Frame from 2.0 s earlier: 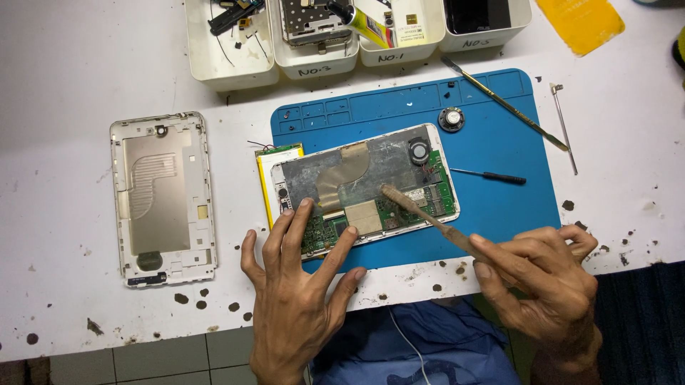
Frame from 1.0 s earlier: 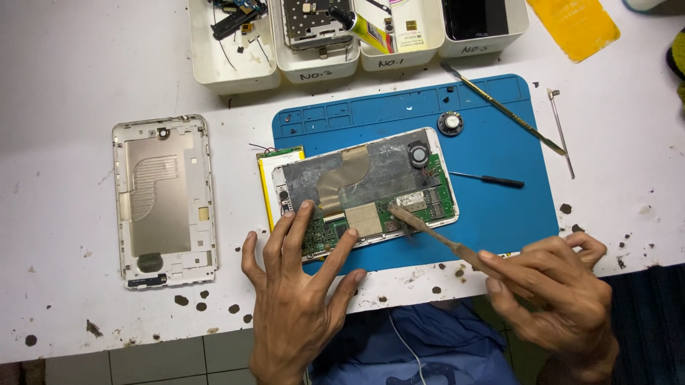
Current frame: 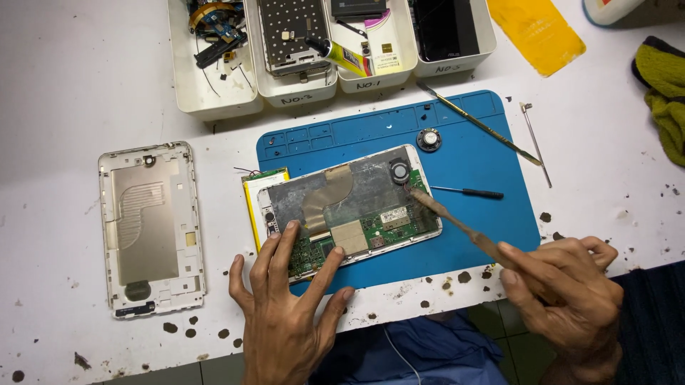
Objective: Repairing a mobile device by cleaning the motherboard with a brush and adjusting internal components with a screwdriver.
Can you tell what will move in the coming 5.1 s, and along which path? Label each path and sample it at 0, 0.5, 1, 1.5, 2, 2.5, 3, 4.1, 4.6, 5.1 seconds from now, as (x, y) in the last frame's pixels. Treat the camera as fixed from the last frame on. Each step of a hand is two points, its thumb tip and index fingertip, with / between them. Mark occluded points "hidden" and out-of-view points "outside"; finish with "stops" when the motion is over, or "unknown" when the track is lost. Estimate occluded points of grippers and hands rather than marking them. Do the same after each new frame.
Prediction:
brown cleaning toothbrush: (485, 244) (489, 242) (500, 239) (491, 214) (480, 217) (487, 233) (495, 257) (491, 251) (493, 266) (475, 253)
left hand: (348, 291)/(340, 250) (348, 290)/(340, 249) (348, 290)/(340, 249) (349, 290)/(341, 250) (349, 290)/(339, 249) (349, 289)/(341, 250) (348, 290)/(340, 250) (348, 289)/(340, 250) (328, 281)/(339, 246) (316, 276)/(340, 244)
right hand: (509, 267)/(508, 248) (512, 263)/(510, 244) (518, 256)/(519, 240) (509, 240)/(511, 222) (499, 242)/(500, 224) (508, 255)/(508, 239) (515, 276)/(518, 260) (509, 270)/(513, 252) (513, 279)/(514, 262) (496, 274)/(500, 253)

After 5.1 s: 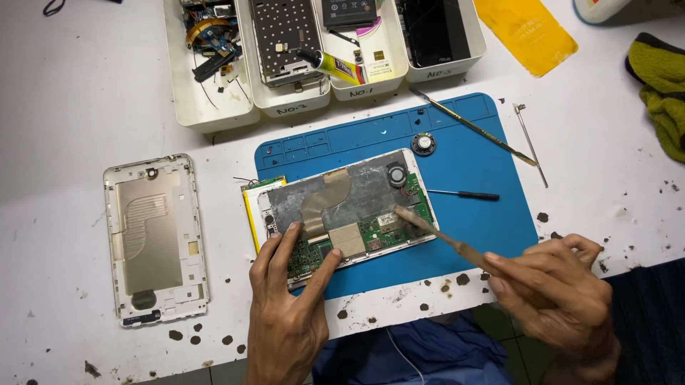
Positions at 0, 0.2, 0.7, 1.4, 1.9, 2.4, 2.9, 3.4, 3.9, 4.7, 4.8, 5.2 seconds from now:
brown cleaning toothbrush: (471, 255) (474, 263) (457, 254) (456, 260) (456, 254) (453, 261) (452, 257) (448, 256) (452, 261) (438, 255) (432, 252) (432, 251)
right hand: (492, 275)/(495, 255) (495, 280)/(495, 261) (480, 273)/(479, 253) (478, 277)/(477, 256) (476, 275)/(477, 255) (473, 278)/(471, 256) (474, 279)/(474, 255) (470, 279)/(467, 253) (474, 280)/(471, 255) (462, 273)/(458, 252) (456, 269)/(452, 249) (458, 269)/(452, 247)

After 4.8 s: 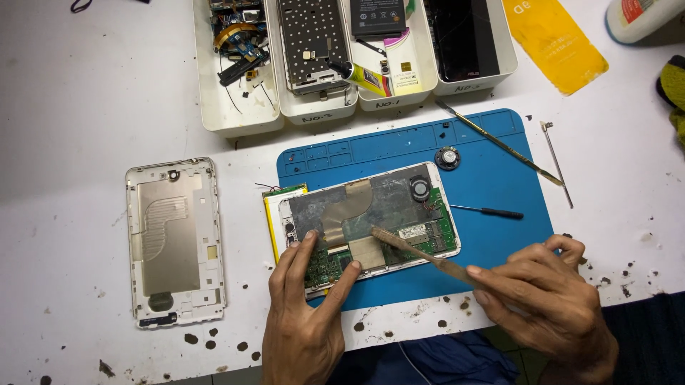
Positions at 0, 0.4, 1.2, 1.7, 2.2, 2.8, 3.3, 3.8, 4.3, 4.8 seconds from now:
brown cleaning toothbrush: (453, 269) (453, 269) (452, 268) (463, 269) (451, 264) (458, 274) (452, 265) (457, 274) (465, 287) (463, 280)
left hand: (326, 293)/(355, 260) (332, 292)/(356, 260) (333, 292)/(356, 261) (337, 292)/(354, 260) (339, 292)/(355, 260) (336, 291)/(354, 261) (335, 291)/(354, 259) (345, 292)/(354, 260) (341, 292)/(353, 261) (338, 291)/(353, 261)
right hand: (477, 288)/(475, 268) (479, 288)/(475, 267) (478, 287)/(471, 266) (484, 288)/(484, 265) (477, 284)/(473, 263) (484, 289)/(480, 273) (477, 284)/(474, 262) (483, 292)/(476, 273) (487, 301)/(484, 282) (487, 299)/(485, 279)

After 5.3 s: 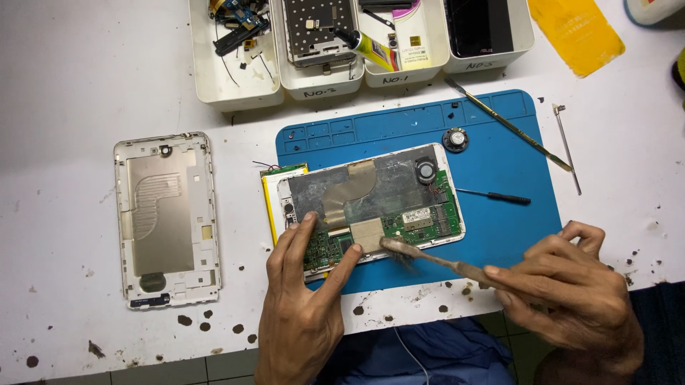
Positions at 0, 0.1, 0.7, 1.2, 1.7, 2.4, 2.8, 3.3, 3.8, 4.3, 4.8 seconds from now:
brown cleaning toothbrush: (469, 272) (477, 279) (469, 265) (480, 275) (485, 261) (492, 261) (485, 260) (466, 258) (471, 270) (472, 267) (473, 256)
left hand: (345, 275)/(356, 242) (344, 275)/(357, 243) (343, 276)/(356, 246) (349, 301)/(343, 283) (388, 288)/(372, 249) (383, 285)/(371, 247) (384, 284)/(371, 246) stops
right hand: (495, 290)/(492, 269) (502, 294)/(498, 274) (497, 283)/(492, 263) (505, 291)/(502, 271) (507, 282)/(509, 260) (515, 279)/(516, 259) (509, 280)/(510, 257) (492, 277)/(490, 256) (497, 289)/(492, 266) (496, 286)/(494, 264) (497, 275)/(494, 256)

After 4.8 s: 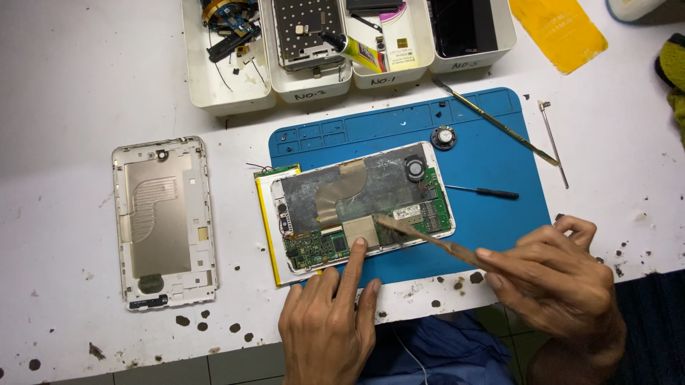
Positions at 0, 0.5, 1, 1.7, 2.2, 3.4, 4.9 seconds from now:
brown cleaning toothbrush: (461, 252) (461, 244) (466, 247) (468, 245) (454, 248) (489, 270) (488, 262)
right hand: (485, 270)/(482, 252) (486, 265)/(486, 242) (491, 270)/(490, 245) (492, 269)/(493, 246) (479, 268)/(476, 246) (507, 289)/(511, 274) (503, 281)/(508, 269)

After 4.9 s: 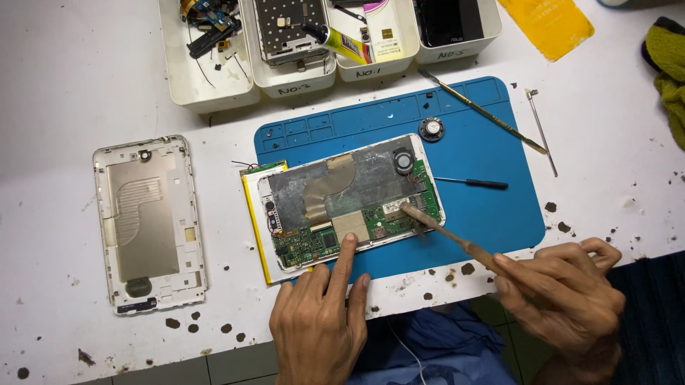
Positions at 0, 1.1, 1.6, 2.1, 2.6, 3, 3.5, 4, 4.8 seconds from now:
brown cleaning toothbrush: (479, 253) (465, 259) (487, 251) (487, 245) (485, 241) (488, 248) (497, 256) (472, 258) (476, 260)
right hand: (495, 272)/(499, 260) (485, 275)/(487, 258) (503, 270)/(507, 255) (507, 263)/(510, 250) (505, 260)/(508, 245) (509, 266)/(509, 251) (516, 274)/(518, 259) (497, 273)/(501, 257) (499, 275)/(501, 260)

